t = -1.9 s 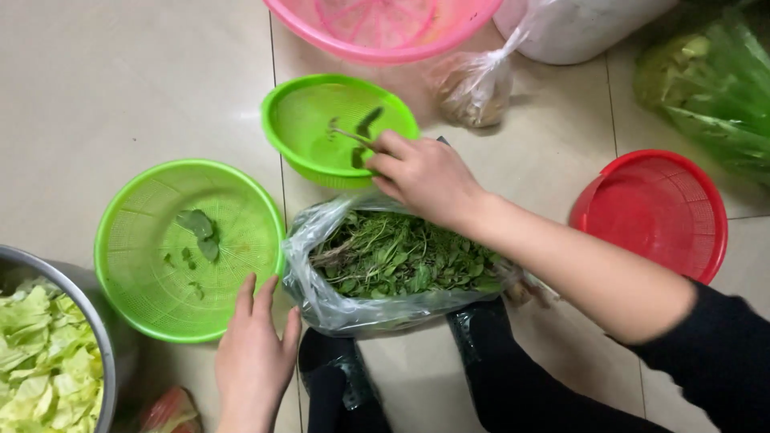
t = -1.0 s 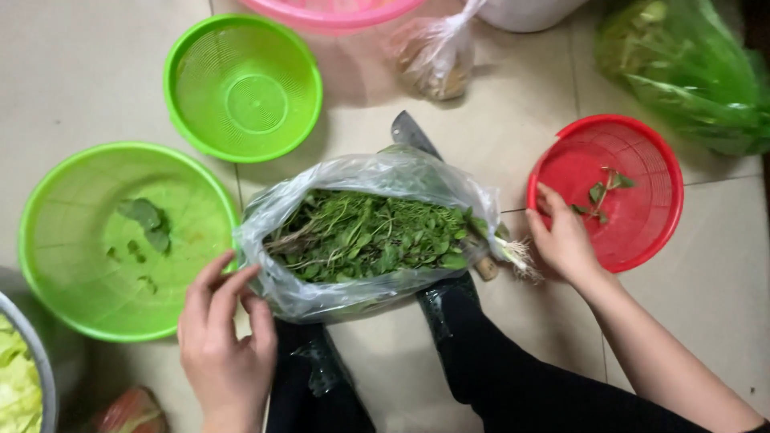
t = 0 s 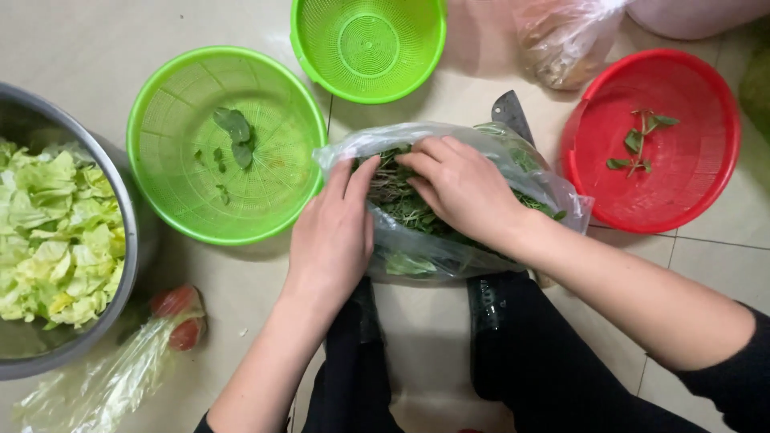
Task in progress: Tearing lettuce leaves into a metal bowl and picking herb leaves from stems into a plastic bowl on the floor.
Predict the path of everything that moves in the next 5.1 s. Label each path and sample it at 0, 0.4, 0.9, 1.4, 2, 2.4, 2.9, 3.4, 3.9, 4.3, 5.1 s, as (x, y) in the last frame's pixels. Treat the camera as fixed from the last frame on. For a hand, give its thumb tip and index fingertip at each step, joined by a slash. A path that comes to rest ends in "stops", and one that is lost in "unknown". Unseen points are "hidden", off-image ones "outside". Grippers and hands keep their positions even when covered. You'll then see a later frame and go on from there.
clear plastic bag of herbs: (448, 204) (444, 199) (442, 199) (445, 199) (444, 200) (442, 200) (440, 196) (438, 196) (432, 203) (423, 202) (434, 197)
bunch of dill with roots: (421, 202) (426, 197) (427, 195) (432, 194) (440, 204) (432, 208) (445, 216) (457, 232) (510, 191) (533, 182) (417, 233)
left hand: (357, 212)/(373, 159) (346, 200)/(362, 159) (346, 197)/(363, 161) (358, 202)/(376, 166) (373, 227)/(382, 171) (360, 244)/(364, 174) (351, 258)/(361, 181) (351, 257)/(367, 188) (366, 233)/(370, 171) (373, 200)/(383, 129) (288, 178)/(285, 122)
right hand: (413, 180)/(407, 165) (402, 192)/(401, 178) (401, 204)/(393, 179) (427, 202)/(421, 194) (448, 216)/(437, 192) (431, 221)/(407, 161) (467, 221)/(428, 164) (490, 233)/(454, 217) (532, 188)/(517, 177) (694, 120)/(632, 99) (498, 185)/(471, 190)

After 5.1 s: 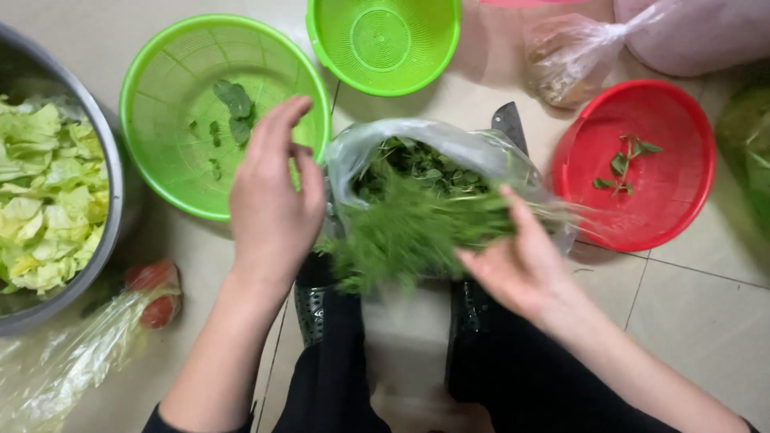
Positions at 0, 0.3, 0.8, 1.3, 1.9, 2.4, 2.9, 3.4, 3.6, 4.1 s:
bunch of dill with roots: (433, 226) (441, 201) stops
small leafy mint sprig: hidden hidden hidden (458, 155) (458, 205) (446, 253) (451, 245) (430, 221) (429, 218) (459, 227)
left hand: (299, 160)/(304, 102) (393, 228)/(413, 199) (408, 259)/(424, 230) (421, 254)/(438, 232) (446, 220)/(448, 203) (440, 232)/(462, 232) (444, 243)/(460, 251) (410, 228)/(423, 228) (404, 221)/(412, 216) (405, 213)/(414, 191)
right hand: (502, 190)/(474, 193) (512, 250)/(475, 245) (451, 155)/(430, 144) (447, 164)/(445, 158) (454, 236)/(464, 231) (480, 214)/(462, 177) (486, 211)/(480, 184) (482, 219)/(482, 210) (477, 224)/(478, 217) (483, 228)/(476, 224)

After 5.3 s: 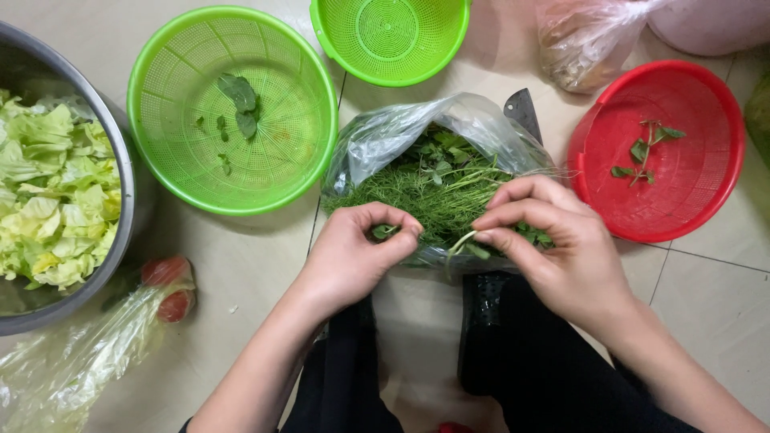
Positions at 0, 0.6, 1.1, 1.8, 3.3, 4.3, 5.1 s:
small leafy mint sprig: (469, 244) (636, 130) stops
long green dill stalks: hidden hidden hidden (564, 189) (438, 213) (451, 254) (460, 285)
left hand: (409, 242)/(416, 238) (239, 170)/(227, 140) (418, 222)/(428, 203) (412, 241)/(421, 224) (450, 241)/(468, 239) (460, 278)/(462, 213) (477, 282)/(490, 309)
right hand: (486, 238)/(480, 230) (683, 165)/(700, 139) (487, 180)/(492, 173) (692, 145)/(702, 145) (675, 166)/(694, 146) (495, 245)/(488, 226) (502, 278)/(500, 272)

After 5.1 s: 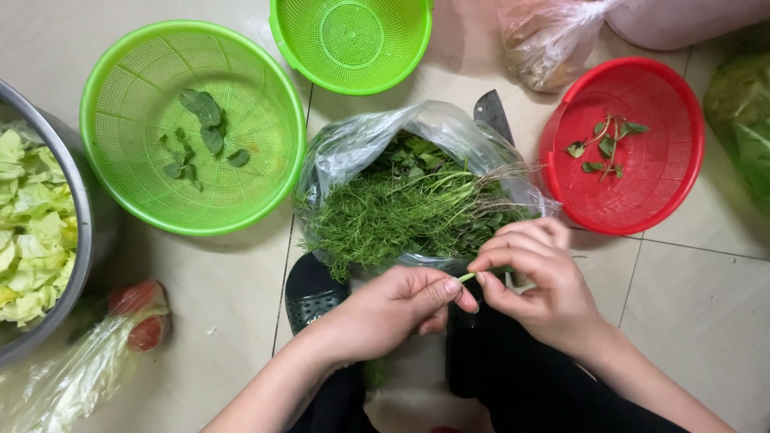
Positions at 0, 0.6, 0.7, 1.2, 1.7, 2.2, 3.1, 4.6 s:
long green dill stalks: (439, 292) (401, 286) (395, 280) (395, 286) (409, 254) (417, 264) (399, 279) (394, 280)
left hand: (455, 288)/(470, 315) (420, 254)/(450, 269) (411, 239)/(435, 249) (412, 243)/(441, 252) (434, 252)/(464, 243) (438, 267)/(462, 282) (409, 239)/(445, 245) (414, 251)/(449, 259)
right hand: (481, 283)/(478, 277) (621, 163)/(621, 142) (610, 183)/(638, 142) (478, 208)/(479, 198) (486, 253)/(487, 244) (518, 225)/(514, 224) (445, 255)/(442, 239) (471, 185)/(473, 174)

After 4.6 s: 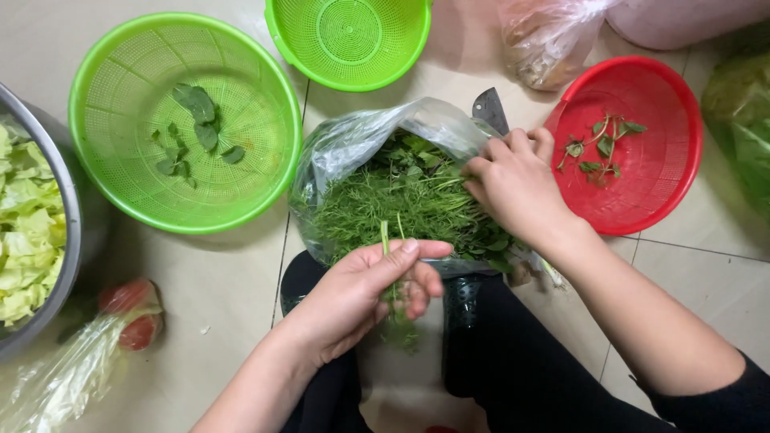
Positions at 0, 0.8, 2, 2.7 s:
bunch of dill with roots: (403, 208) (424, 212) (403, 214) (403, 214)
long green dill stalks: (392, 277) (304, 205) (403, 234) (389, 218)
left hand: (413, 248)/(449, 256) (332, 184)/(365, 161) (426, 230)/(443, 245) (403, 207)/(424, 217)
right hand: (470, 181)/(472, 171) (500, 189)/(499, 174) (458, 221)/(457, 214) (617, 171)/(626, 149)

